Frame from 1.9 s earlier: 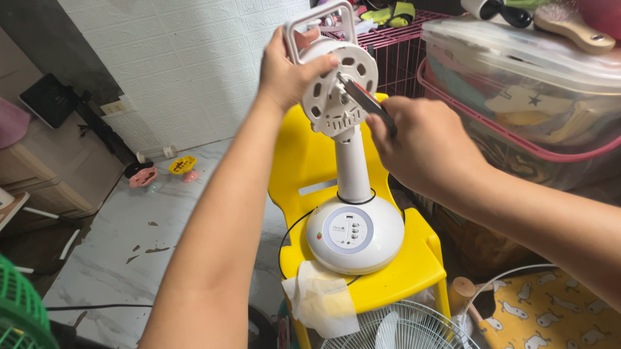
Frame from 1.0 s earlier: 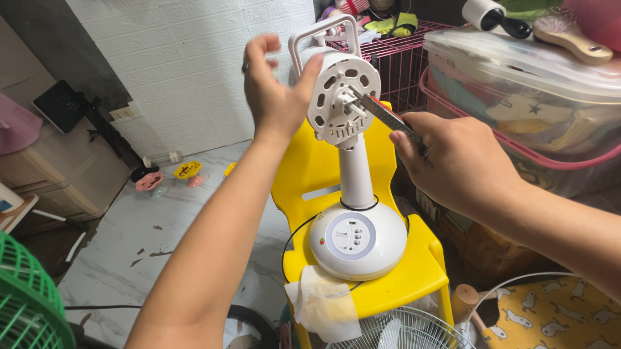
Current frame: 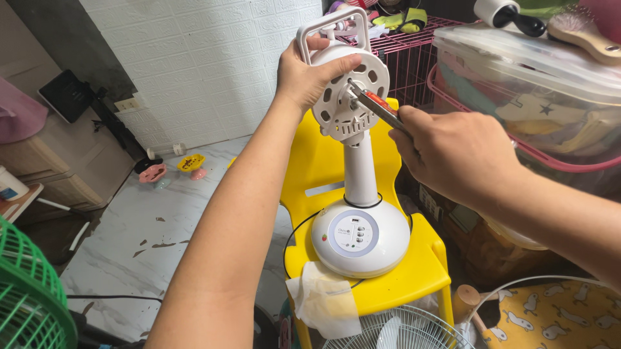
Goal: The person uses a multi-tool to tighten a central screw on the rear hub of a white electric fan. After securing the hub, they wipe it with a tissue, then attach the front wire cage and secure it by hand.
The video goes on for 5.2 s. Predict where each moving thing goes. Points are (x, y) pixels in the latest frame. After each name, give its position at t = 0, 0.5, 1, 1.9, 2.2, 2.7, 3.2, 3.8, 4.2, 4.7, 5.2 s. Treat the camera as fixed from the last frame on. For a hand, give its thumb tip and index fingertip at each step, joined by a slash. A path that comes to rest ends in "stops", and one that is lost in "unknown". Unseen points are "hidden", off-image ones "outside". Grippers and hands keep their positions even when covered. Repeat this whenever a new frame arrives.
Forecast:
red and silver multi-tool: (396, 120) (381, 97) (384, 94) (386, 99) (386, 100) (388, 100) (390, 106) (378, 97) (384, 88) (387, 99) (394, 104)
left hand: (354, 63)/(327, 46) (345, 64)/(326, 45) (344, 65)/(325, 42) (341, 63)/(321, 43) (339, 63)/(325, 45) (340, 62)/(321, 38) (336, 63)/(321, 45) (337, 68)/(330, 33) (334, 74)/(331, 36) (325, 75)/(333, 39) (325, 76)/(334, 36)
right hand: (394, 136)/(414, 132) (415, 103)/(395, 77) (423, 95)/(394, 74) (421, 110)/(401, 83) (410, 118)/(412, 94) (399, 122)/(417, 110) (392, 126)/(408, 113) (421, 107)/(424, 87) (420, 93)/(418, 78) (399, 121)/(412, 106) (393, 119)/(399, 118)

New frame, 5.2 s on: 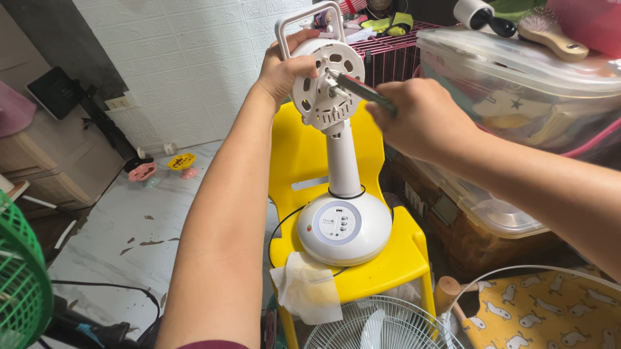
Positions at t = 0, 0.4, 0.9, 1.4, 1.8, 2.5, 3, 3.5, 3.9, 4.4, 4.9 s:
red and silver multi-tool: (373, 96) (382, 105) (403, 143) (397, 142) (397, 133) (387, 124) (380, 128) (378, 120) (385, 105) (375, 101) (367, 101)
white electric fan body: (343, 164) (347, 167) (344, 173) (347, 178) (345, 181) (355, 193) (350, 183) (350, 183) (349, 174) stops
left hand: (310, 71)/(319, 35) (319, 73)/(301, 35) (334, 116)/(310, 94) (345, 114)/(326, 89) (347, 104)/(336, 88) (335, 87)/(343, 98) (335, 95)/(341, 98) (332, 86)/(336, 99) (326, 87)/(283, 36) (334, 62)/(302, 46) (335, 64)/(303, 47)
right hand: (371, 109)/(378, 109) (381, 117)/(388, 113) (406, 163)/(427, 154) (403, 161)/(424, 150) (406, 148)/(431, 144) (399, 145)/(411, 127) (399, 153)/(391, 116) (399, 146)/(392, 120) (408, 132)/(397, 98) (392, 127)/(382, 92) (400, 125)/(372, 92)

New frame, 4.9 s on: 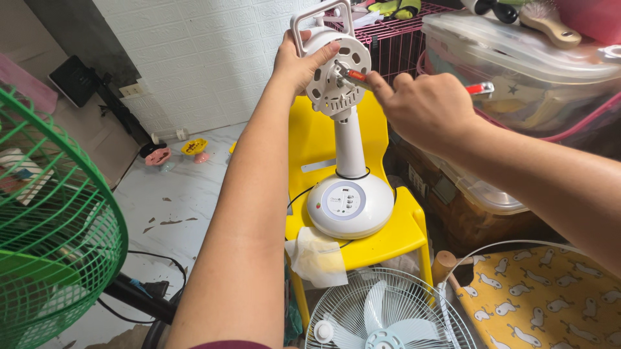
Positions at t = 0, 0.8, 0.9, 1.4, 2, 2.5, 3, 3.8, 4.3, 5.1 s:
red and silver multi-tool: (365, 80) (364, 77) (363, 76) (376, 82) (371, 79) (361, 78) (358, 76) (365, 92) (373, 83) (424, 100)
left hand: (338, 47)/(309, 32) (325, 68)/(311, 35) (325, 68)/(310, 36) (325, 60)/(310, 31) (330, 51)/(327, 23) (324, 60)/(327, 27) (323, 61)/(327, 28) (324, 60)/(328, 28) (326, 54)/(315, 18) (343, 78)/(332, 53)
right hand: (393, 100)/(369, 72) (384, 97)/(373, 73) (376, 94)/(373, 78) (369, 90)/(369, 78) (364, 90)/(368, 91) (359, 84)/(353, 92) (357, 81)/(352, 94) (365, 79)/(351, 87) (369, 78)/(356, 85) (423, 105)/(413, 107)

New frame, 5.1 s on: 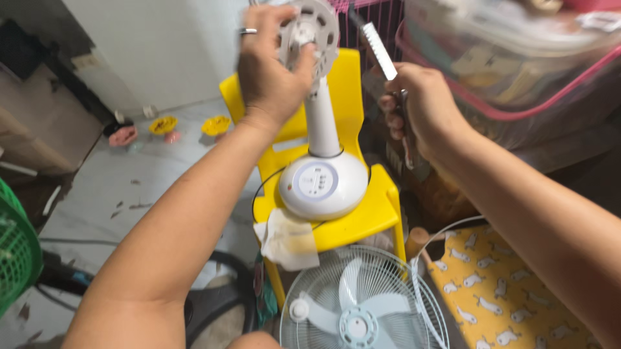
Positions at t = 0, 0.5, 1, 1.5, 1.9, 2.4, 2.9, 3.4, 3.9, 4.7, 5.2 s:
red and silver multi-tool: (391, 78) (379, 136) (377, 157) (392, 146) (406, 137) (376, 207) (382, 207) (364, 187) stops
white tissue: (287, 239) (287, 239) (287, 239) (287, 239) (287, 239) (290, 241) (247, 120) outside (204, 9) outside (320, 54)
white electric fan body: (322, 122) (325, 123) (325, 123) (325, 123) (325, 123) (325, 123) (325, 123) (325, 123) (315, 115) (312, 112) (309, 113)
left hand: (307, 51)/(293, 20) (365, 152)/(368, 153) (366, 141)/(371, 152) (392, 160)/(399, 170) (373, 177)/(373, 185) (290, 241)/(294, 228) (236, 111)/(243, 112) outside (271, 52)/(279, 58) outside outside
right hand: (394, 83)/(385, 85) (376, 158)/(372, 137) (379, 179)/(387, 167) (384, 189)/(384, 174) (399, 122)/(399, 133) (374, 182)/(383, 179) (378, 182)/(384, 178) (380, 31)/(380, 30) outside outside (320, 93)/(322, 76)

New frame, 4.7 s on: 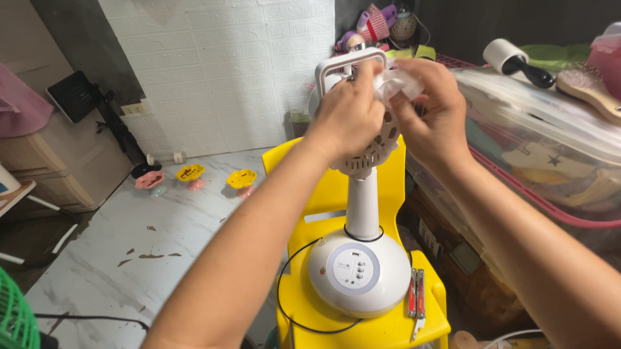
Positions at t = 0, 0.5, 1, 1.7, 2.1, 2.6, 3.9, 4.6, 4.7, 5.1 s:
white tissue: (396, 85) (393, 161) (363, 196) (389, 167) (406, 148) (326, 243) (344, 296) stops
white electric fan body: (363, 205) (363, 209) (361, 209) (365, 204) (363, 211) (369, 254) stops
left hand: (374, 98)/(378, 71) (387, 78)/(363, 51) (376, 85)/(359, 72) (344, 69)/(333, 60) (335, 93)/(332, 85) (311, 201)/(311, 203) outside/(459, 347) outside outside outside
right hand: (397, 99)/(404, 67) (371, 183)/(377, 167) (368, 219)/(362, 204) (357, 90)/(347, 80) (403, 147)/(397, 135) (336, 241)/(330, 224) (437, 292)/(439, 283) outside outside outside

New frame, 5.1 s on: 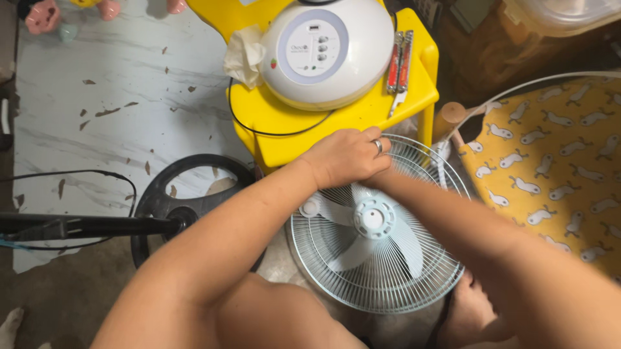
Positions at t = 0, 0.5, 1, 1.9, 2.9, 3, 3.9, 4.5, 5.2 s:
wire fan cage with open hub ring: (375, 221) (375, 221) (375, 227) (477, 214) hidden hidden hidden hidden hidden
pale blue fan blade: (374, 218) (374, 218) (374, 218) (375, 221) (412, 247) (412, 247) (412, 247) hidden hidden
left hand: (375, 166)/(376, 163) (359, 179)/(361, 178) (311, 208)/(309, 205) (335, 224)/(337, 217) outside outside outside outside outside
right hand: (342, 182)/(340, 165) (350, 173)/(350, 163) (431, 159)/(434, 156) (503, 119)/(496, 109) unknown

